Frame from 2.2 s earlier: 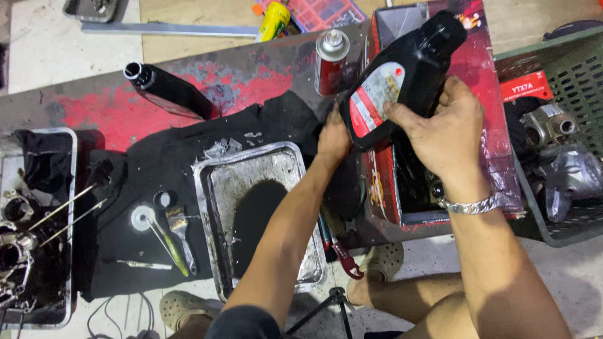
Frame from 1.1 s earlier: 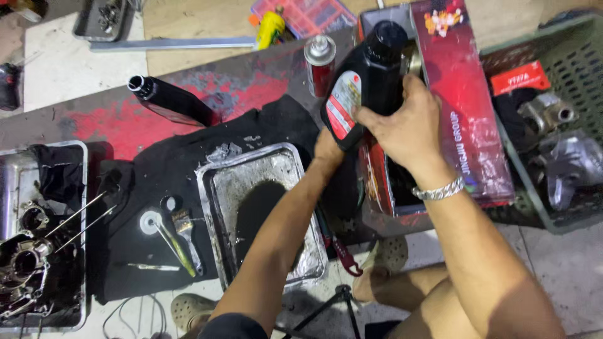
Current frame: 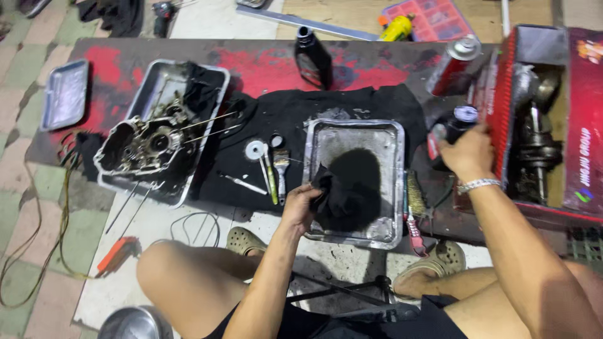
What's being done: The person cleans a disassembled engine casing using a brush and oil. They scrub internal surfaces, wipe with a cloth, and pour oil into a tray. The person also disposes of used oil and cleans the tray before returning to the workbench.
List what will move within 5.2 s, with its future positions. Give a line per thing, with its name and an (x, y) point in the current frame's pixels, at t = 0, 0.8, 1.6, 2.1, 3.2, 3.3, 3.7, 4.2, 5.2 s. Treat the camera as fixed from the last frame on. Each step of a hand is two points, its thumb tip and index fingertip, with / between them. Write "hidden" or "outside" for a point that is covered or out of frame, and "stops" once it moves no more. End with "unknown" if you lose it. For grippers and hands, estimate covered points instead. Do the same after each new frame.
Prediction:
small black rag: (339, 200) (320, 186) (230, 177) (240, 167) (240, 167) (240, 167) (239, 176) (216, 156) (239, 91)
black wiping cloth: (89, 153) (89, 153) (89, 153) (92, 153) (296, 190) (302, 187) (262, 183) (264, 192) (273, 106)
left hand: (319, 192)/(321, 187) (282, 181)/(282, 174) (184, 158)/(178, 144) (98, 165)/(83, 183) (218, 228)/(223, 224) (220, 214)/(221, 209) (239, 173)/(232, 149) (202, 149)/(204, 144) (254, 140)/(248, 111)
right hand: (437, 140)/(483, 130) (375, 202)/(379, 180) (218, 232)/(217, 219) (262, 218)/(263, 209) (281, 167)/(279, 183) (278, 156)/(281, 178) (263, 202)/(278, 204) (262, 181)/(267, 167) (343, 250)/(330, 253)

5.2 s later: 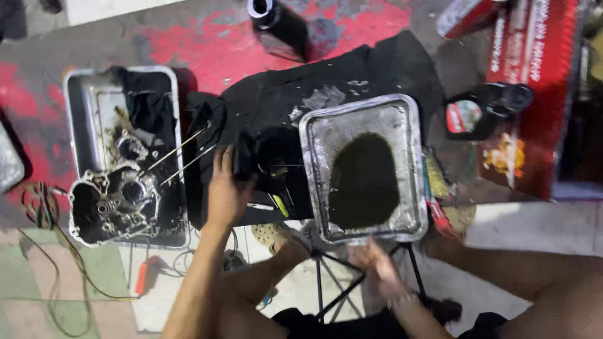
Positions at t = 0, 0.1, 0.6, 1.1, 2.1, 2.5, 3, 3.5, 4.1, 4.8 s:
medium rectangular metal oil tray: (363, 169) (363, 173) (388, 194) outside hidden hidden hidden outside outside outside
left hand: (247, 179)/(226, 148) (268, 178)/(234, 143) (276, 207)/(270, 197) (487, 227)/(466, 202) unknown
right hand: (371, 242)/(358, 244) (378, 232)/(372, 237) (403, 274)/(405, 266) outside unknown

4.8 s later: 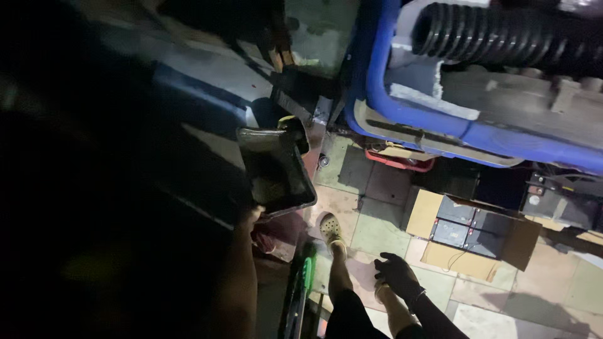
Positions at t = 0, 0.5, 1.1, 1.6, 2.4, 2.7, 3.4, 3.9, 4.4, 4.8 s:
medium rectangular metal oil tray: (275, 173) (281, 154) (291, 151) (299, 159) (303, 158) (292, 152) (460, 283) outside outside outside
left hand: (266, 206)/(265, 207) (260, 165)/(253, 163) (285, 135)/(278, 134) (299, 132)/(294, 127) (305, 126)/(299, 116) (283, 132)/(277, 127) (399, 290)/(397, 286) outside outside outside
right hand: (378, 262)/(378, 254) (369, 262)/(371, 255) (375, 276)/(376, 270) (379, 271)/(379, 265) (382, 270)/(383, 265) (377, 272)/(378, 266) outside/(455, 335) outside outside outside

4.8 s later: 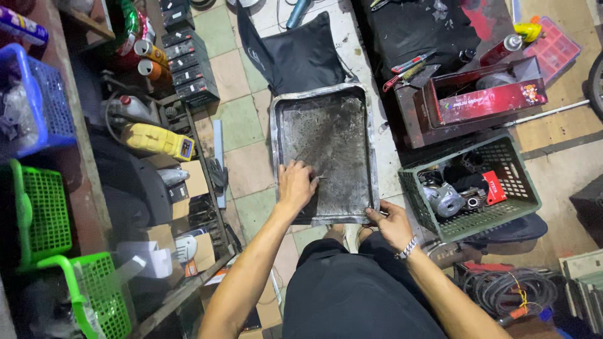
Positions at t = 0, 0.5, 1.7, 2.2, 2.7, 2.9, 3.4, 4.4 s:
medium rectangular metal oil tray: (323, 153) (328, 142) (399, 53) (434, 5) (417, 28) (412, 45) (409, 14) (415, 24)
black wiping cloth: hidden hidden outside outside outside outside outside (451, 27)
left hand: (317, 179)/(313, 174) (327, 168)/(322, 161) (314, 68)/(310, 72) outside outside outside outside (411, 2)/outside
right hand: (368, 210)/(367, 205) (371, 197)/(369, 192) (399, 89)/(394, 91) (426, 37)/(420, 44) (407, 54)/(406, 56) (388, 68)/(389, 70) (404, 20)/(409, 25) (429, 23)/(438, 32)

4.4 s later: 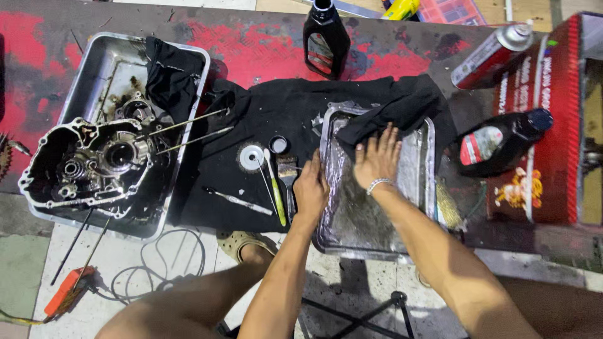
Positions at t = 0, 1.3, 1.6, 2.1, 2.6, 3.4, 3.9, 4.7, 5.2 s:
black wiping cloth: (388, 115) (386, 185) (365, 201) (372, 140) (353, 170) (373, 151) (350, 169) (416, 142) (418, 131)
left hand: (320, 168)/(317, 148) (317, 158)/(316, 145) (317, 158)/(317, 144) (319, 162)/(318, 142) (320, 158)/(318, 141) (320, 160)/(319, 142) (322, 158)/(320, 141) (328, 160)/(327, 138) (333, 156)/(329, 138)
right hand: (361, 146)/(376, 134) (403, 169)/(400, 156) (351, 221)/(350, 207) (358, 147)/(366, 125) (352, 189)/(336, 168) (360, 137)/(369, 118) (337, 184)/(336, 159) (393, 151)/(416, 129) (401, 149)/(413, 127)

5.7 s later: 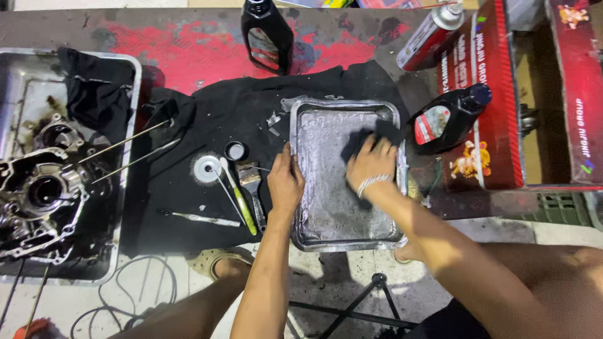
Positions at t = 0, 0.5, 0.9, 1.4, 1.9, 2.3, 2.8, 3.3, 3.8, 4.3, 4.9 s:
medium rectangular metal oil tray: (348, 174) (355, 179) (352, 176) (352, 173) (353, 175) (351, 170) (352, 177) (348, 170) (347, 167) (343, 167) (332, 167)
black wiping cloth: (372, 146) (306, 130) (367, 119) (306, 148) (327, 232) (393, 208) (361, 212) (381, 202) (374, 180) (382, 211) (374, 201)
left hand: (294, 157)/(289, 141) (296, 163)/(291, 145) (296, 159)/(291, 142) (288, 154)/(289, 157) (304, 151)/(290, 146) (306, 150)/(290, 139) (333, 162)/(320, 146) (383, 220)/(394, 207) (375, 204)/(377, 191) (373, 245)/(380, 235) (387, 224)/(381, 208)
right hand: (354, 158)/(376, 135) (295, 142)/(296, 138) (366, 115)/(366, 98) (304, 170)/(294, 146) (320, 267)/(305, 257) (374, 198)/(376, 195) (379, 199)/(376, 191) (405, 214)/(398, 202) (399, 208)/(393, 198) (397, 210)/(392, 199) (390, 196)/(388, 194)

